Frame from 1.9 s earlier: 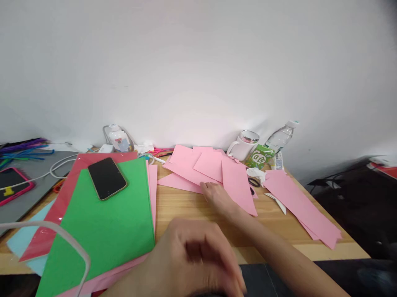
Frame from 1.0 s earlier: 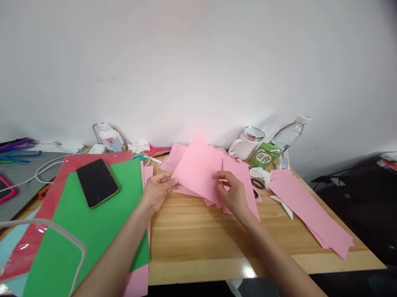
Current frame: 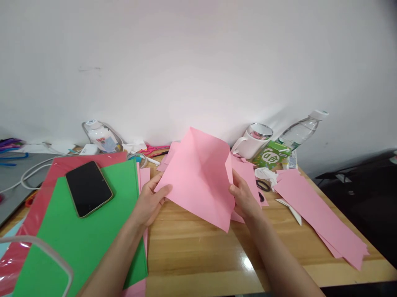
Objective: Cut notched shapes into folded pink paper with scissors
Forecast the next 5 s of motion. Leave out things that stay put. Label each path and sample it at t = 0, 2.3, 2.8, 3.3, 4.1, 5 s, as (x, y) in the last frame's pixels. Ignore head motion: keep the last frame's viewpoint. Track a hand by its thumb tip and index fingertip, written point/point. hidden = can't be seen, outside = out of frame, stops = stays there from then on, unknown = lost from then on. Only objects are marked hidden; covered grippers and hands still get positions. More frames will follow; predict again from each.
pink paper sheet: (200, 177) (194, 196) (195, 197) (197, 220) (191, 217) (199, 206)
left hand: (176, 185)/(175, 171) (167, 180)/(170, 178) (167, 181)/(170, 179) (173, 184)/(179, 184) (172, 184)/(176, 184) (171, 186)/(175, 178)

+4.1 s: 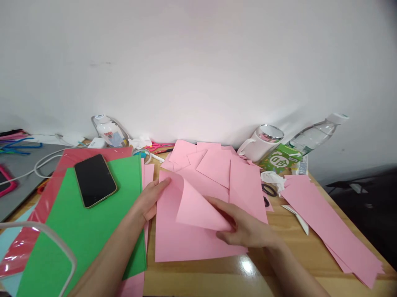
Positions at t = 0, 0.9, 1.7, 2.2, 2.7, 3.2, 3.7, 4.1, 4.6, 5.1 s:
pink paper sheet: (192, 216) (201, 206) (198, 211) (214, 186) (206, 182) (206, 213) (201, 211) (207, 226) (209, 284) (200, 225)
left hand: (175, 182)/(178, 182) (174, 183)/(178, 176) (167, 181)/(163, 176) (164, 174)/(161, 175) (162, 172)/(160, 173) (169, 173)/(170, 170) (183, 199)/(186, 186) (183, 212)/(188, 202) (193, 242)/(201, 236) (183, 191)/(185, 196)
right hand: (219, 238)/(202, 197) (239, 219)/(218, 200) (239, 235)/(218, 201) (249, 221)/(248, 227) (248, 213)/(237, 205) (239, 232)/(230, 208) (230, 224)/(220, 224) (252, 219)/(243, 217) (211, 258)/(193, 230) (201, 213)/(196, 194)

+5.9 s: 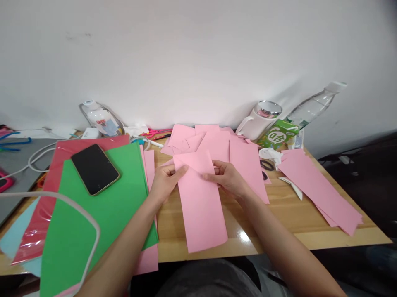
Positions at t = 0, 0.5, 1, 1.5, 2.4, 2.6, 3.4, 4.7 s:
pink paper sheet: (200, 202) (201, 201) (198, 208) (198, 213) (198, 213) (198, 213) (198, 214) (189, 226)
left hand: (189, 168)/(189, 176) (190, 170)/(186, 179) (182, 167)/(177, 181) (185, 167)/(172, 185) (182, 166)/(170, 184) (183, 166)/(167, 184) (184, 168)/(167, 183) (183, 164)/(185, 171)
right hand: (204, 176)/(200, 166) (204, 177)/(202, 165) (202, 183)/(200, 171) (206, 170)/(203, 172) (204, 174)/(204, 171) (204, 174)/(204, 171) (213, 164)/(214, 173) (316, 151)/(313, 153)

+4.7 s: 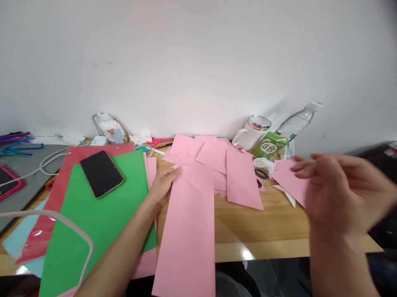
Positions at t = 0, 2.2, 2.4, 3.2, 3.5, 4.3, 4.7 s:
pink paper sheet: (188, 227) (209, 181) (217, 188) (208, 179) stops
left hand: (184, 169)/(186, 176) (179, 175)/(176, 173) (181, 178)/(177, 174) (182, 172)/(178, 172) (179, 167)/(180, 168) stops

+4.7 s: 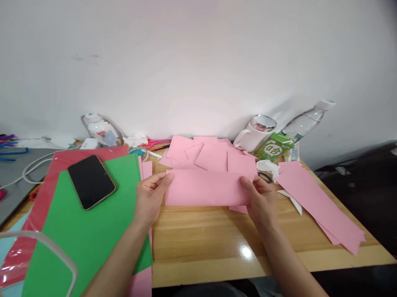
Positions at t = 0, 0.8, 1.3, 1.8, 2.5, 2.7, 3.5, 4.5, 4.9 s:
pink paper sheet: (208, 188) (211, 188) (211, 192) (215, 247) (215, 231) (216, 233) (215, 229) (212, 237) (225, 242)
folded pink paper rectangle: (241, 164) (241, 164) (241, 164) (241, 164) (249, 179) (241, 184) stops
left hand: (175, 177)/(175, 175) (174, 173)/(173, 171) (177, 175)/(176, 175) (177, 219)/(172, 228) (179, 214)/(181, 219) (182, 219)/(190, 216) (205, 262)/(195, 206) (208, 254)/(198, 209) (202, 256)/(209, 219)
right hand: (243, 180)/(244, 180) (244, 180)/(247, 187) (244, 177)/(245, 185) (242, 218)/(253, 228) (240, 210)/(238, 206) (237, 214)/(231, 216) (208, 249)/(213, 256) (218, 290)/(210, 247) (248, 280)/(226, 255)

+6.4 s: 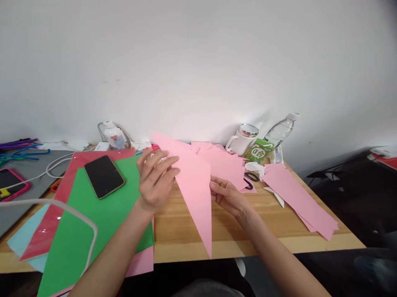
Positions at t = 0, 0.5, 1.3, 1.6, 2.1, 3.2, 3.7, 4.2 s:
pink paper sheet: (192, 181) (193, 184) (190, 184) (183, 177) (186, 181) (188, 190) (192, 190) (180, 178)
left hand: (172, 168)/(179, 174) (175, 166)/(195, 167) (170, 169)/(176, 167) (168, 171)/(172, 167) (170, 176)/(173, 171) (169, 178)/(171, 173) (173, 181)/(178, 175) (168, 180)/(173, 174)
right hand: (210, 184)/(202, 180) (197, 196)/(209, 194) (213, 159)/(210, 165) (206, 175)/(201, 172) (210, 171)/(207, 173) (218, 174)/(214, 169) (216, 176)/(216, 174) (190, 198)/(187, 170)

